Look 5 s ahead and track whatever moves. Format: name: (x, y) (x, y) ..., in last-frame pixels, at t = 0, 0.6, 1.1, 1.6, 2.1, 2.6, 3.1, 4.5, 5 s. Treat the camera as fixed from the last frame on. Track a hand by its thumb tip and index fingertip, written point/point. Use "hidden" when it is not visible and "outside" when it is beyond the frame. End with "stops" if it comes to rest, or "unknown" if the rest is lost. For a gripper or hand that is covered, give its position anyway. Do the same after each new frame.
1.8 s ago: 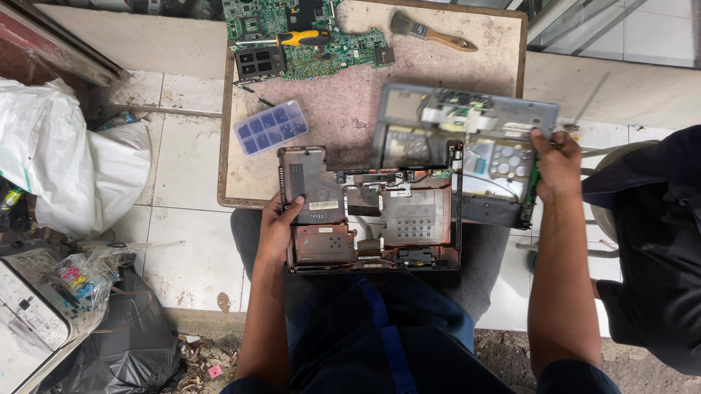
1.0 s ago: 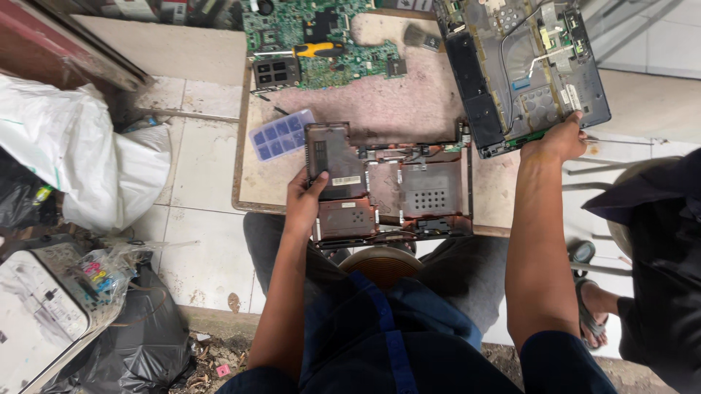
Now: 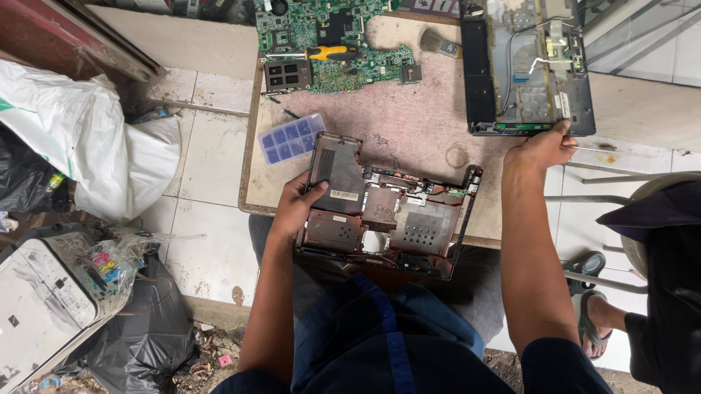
laptop bottom case with copper-colored interior: (386, 210) (386, 211) (385, 204) (394, 205) (390, 212) (389, 212) (388, 204) (385, 192) (386, 191)
dark gray laptop top cover with green circuit strip: (526, 63) (503, 64) (500, 70) (498, 74) (496, 70) (497, 70) (497, 80) (498, 73) (499, 71)
thin yellow and black screwdriver: (580, 147) (540, 143) (524, 157) (521, 159) (521, 158) (520, 161) (520, 161) (510, 157) (511, 154)
blue plastic compartment box: (291, 139) (291, 139) (291, 139) (291, 139) (287, 128) (276, 121) stops
left hand: (326, 183)/(330, 176) (327, 184)/(332, 172) (323, 177)/(324, 166) (321, 178)/(317, 169) (325, 172)/(320, 169) (321, 172)/(317, 169) (316, 169)/(313, 167) (408, 200)/(410, 173) (409, 200)/(411, 173)
right hand: (568, 124)/(561, 142) (536, 118)/(539, 137) (530, 118)/(533, 132) (529, 117)/(529, 128) (528, 118)/(533, 128) (529, 119)/(532, 131) (528, 120)/(535, 134) (524, 113)/(525, 124) (523, 111)/(523, 122)

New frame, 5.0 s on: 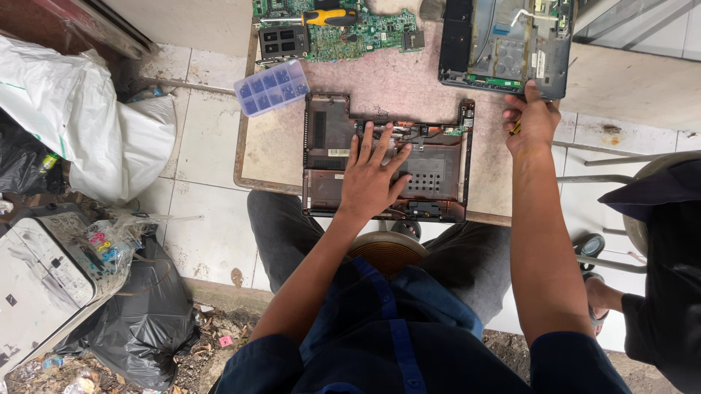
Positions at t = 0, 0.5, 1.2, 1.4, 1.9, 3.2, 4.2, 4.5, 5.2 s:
dark gray laptop top cover with green circuit strip: (507, 33) (506, 28) (475, 71) stops
thin yellow and black screwdriver: (516, 127) (521, 125) (521, 160) (532, 170) (566, 183) (482, 150) (505, 151) (508, 151) (512, 150)
left hand: (410, 173)/(413, 145) (399, 164)/(412, 145) (399, 169)/(410, 147) (400, 168)/(407, 148) (430, 164)/(433, 136) (367, 151)/(370, 134) (375, 140)/(380, 122) (359, 138)/(373, 132) (360, 137)/(370, 126)
right hand: (530, 80)/(529, 92) (534, 85)/(523, 99) (514, 171)/(531, 142) (528, 176)/(528, 160) (551, 173)/(576, 170) (476, 143)/(484, 147) (499, 143)/(507, 148) (508, 140)/(513, 145) (511, 139)/(518, 144)

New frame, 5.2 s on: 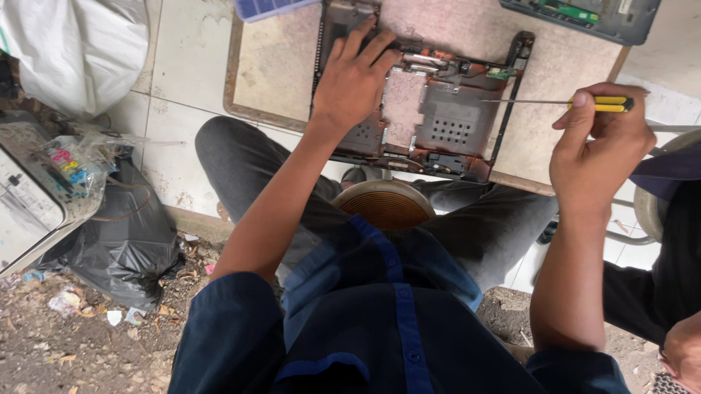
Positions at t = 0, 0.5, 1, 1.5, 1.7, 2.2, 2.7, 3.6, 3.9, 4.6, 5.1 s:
laptop bottom case with copper-colored interior: (413, 101) (410, 101) (409, 96) (409, 96) (409, 96) (409, 96) (414, 89) stops
thin yellow and black screwdriver: (580, 103) (578, 107) (579, 112) (579, 114) (579, 112) (580, 116) (571, 123) (534, 154) (522, 163) (507, 161) (507, 154)
left hand: (381, 65)/(396, 52) (384, 64)/(397, 56) (435, 180)/(443, 147) (439, 187)/(454, 155) (446, 174)/(454, 169) (436, 162)/(460, 159) (437, 161)/(464, 156) (435, 171)/(438, 142) (425, 166)/(438, 143) (424, 163)/(437, 142) (443, 162)/(458, 142)
right hand: (586, 89)/(589, 96) (578, 96)/(578, 100) (581, 102)/(580, 107) (581, 103)/(578, 108) (580, 102)/(579, 107) (581, 107)/(579, 111) (573, 117)/(573, 116) (541, 145)/(539, 147) (524, 158)/(525, 156) (508, 159)/(512, 154) (494, 151)/(498, 147)

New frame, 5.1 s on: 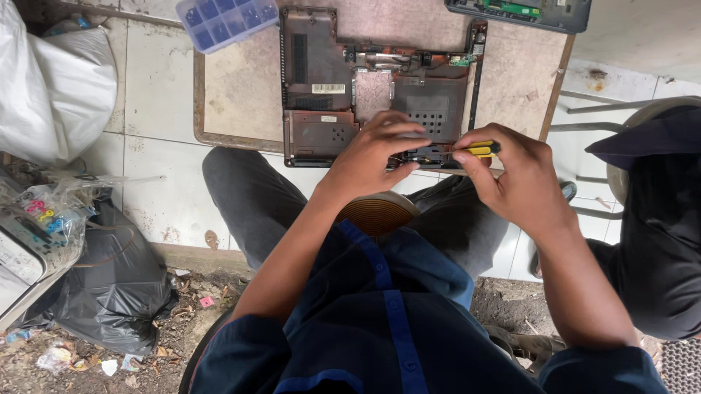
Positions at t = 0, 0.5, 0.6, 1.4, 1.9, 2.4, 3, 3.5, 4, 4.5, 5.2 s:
thin yellow and black screwdriver: (471, 150) (455, 157) (449, 161) (445, 155) (439, 158) (438, 157) (445, 160) (442, 140) (397, 105) (367, 77) (361, 66)
left hand: (416, 165)/(427, 144) (428, 157)/(441, 157) (429, 158)/(442, 158) (431, 160)/(438, 153) (438, 167)/(432, 162) (437, 165)/(431, 159) (440, 171)/(425, 161) (433, 150)/(441, 146) (399, 131)/(403, 117) (382, 111)/(383, 95) (379, 101)/(380, 85)
right hand: (459, 149)/(462, 144) (445, 179)/(447, 133) (449, 161)/(459, 152) (440, 182)/(425, 144) (447, 163)/(443, 160) (451, 162)/(436, 151) (452, 161)/(448, 154) (456, 143)/(455, 126) (413, 156)/(411, 155) (410, 155)/(416, 159) (422, 156)/(420, 157)

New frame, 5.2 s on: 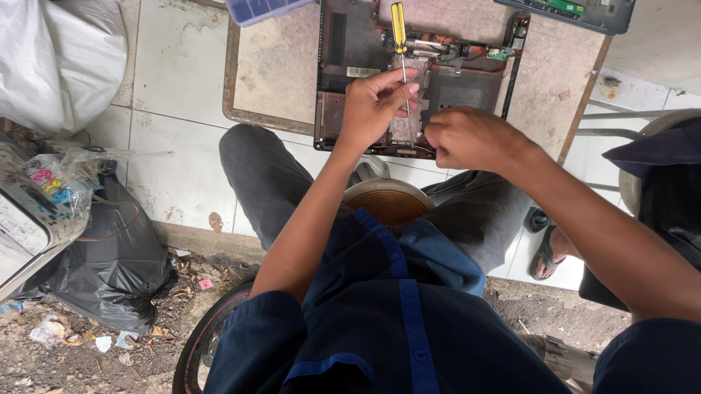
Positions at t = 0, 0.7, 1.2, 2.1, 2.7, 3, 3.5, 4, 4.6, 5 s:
thin yellow and black screwdriver: (401, 50) (277, 23) (285, 28) (286, 27) (286, 32) (526, 92) (569, 145) (561, 143) (562, 143) (554, 146)
left hand: (417, 88)/(418, 72) (284, 57)/(293, 44) (290, 64)/(298, 50) (293, 64)/(300, 49) (291, 66)/(299, 52) (483, 116)/(501, 105) (493, 156)/(503, 147) (486, 153)/(494, 146) (487, 155)/(487, 151) (487, 155)/(490, 150)
right hand: (449, 148)/(447, 149) (391, 22)/(389, 21) (414, 9)/(415, 7) (433, 3)/(425, 1) (453, 22)/(450, 20) (495, 113)/(486, 70) (557, 138)/(543, 154) (550, 135)/(536, 154) (548, 136)/(536, 158) (540, 144)/(530, 159)

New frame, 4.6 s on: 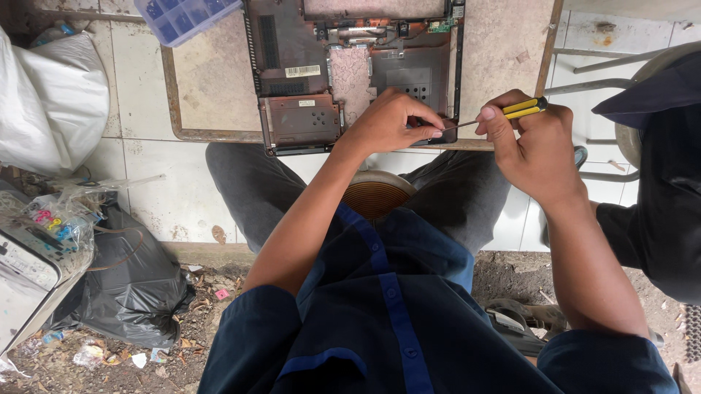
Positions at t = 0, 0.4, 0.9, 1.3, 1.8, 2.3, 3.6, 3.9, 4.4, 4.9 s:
thin yellow and black screwdriver: (506, 113) (501, 117) (500, 127) (496, 130) (499, 122) (492, 121) (493, 110) (471, 78) (385, 28) (340, 31)
left hand: (442, 135)/(444, 131) (442, 135)/(445, 130) (466, 136)/(470, 139) (467, 137)/(470, 135) (466, 135)/(476, 126) (469, 143)/(461, 132) (472, 131)/(458, 123) (472, 113)/(456, 105) (381, 74)/(375, 72) (338, 68)/(339, 72)
right hand: (490, 108)/(485, 132) (484, 118)/(481, 133) (489, 137)/(487, 108) (506, 128)/(500, 123) (501, 124)/(496, 109) (492, 118)/(493, 107) (435, 129)/(443, 127) (435, 131)/(437, 136) (441, 126)/(439, 124) (421, 28)/(416, 38)

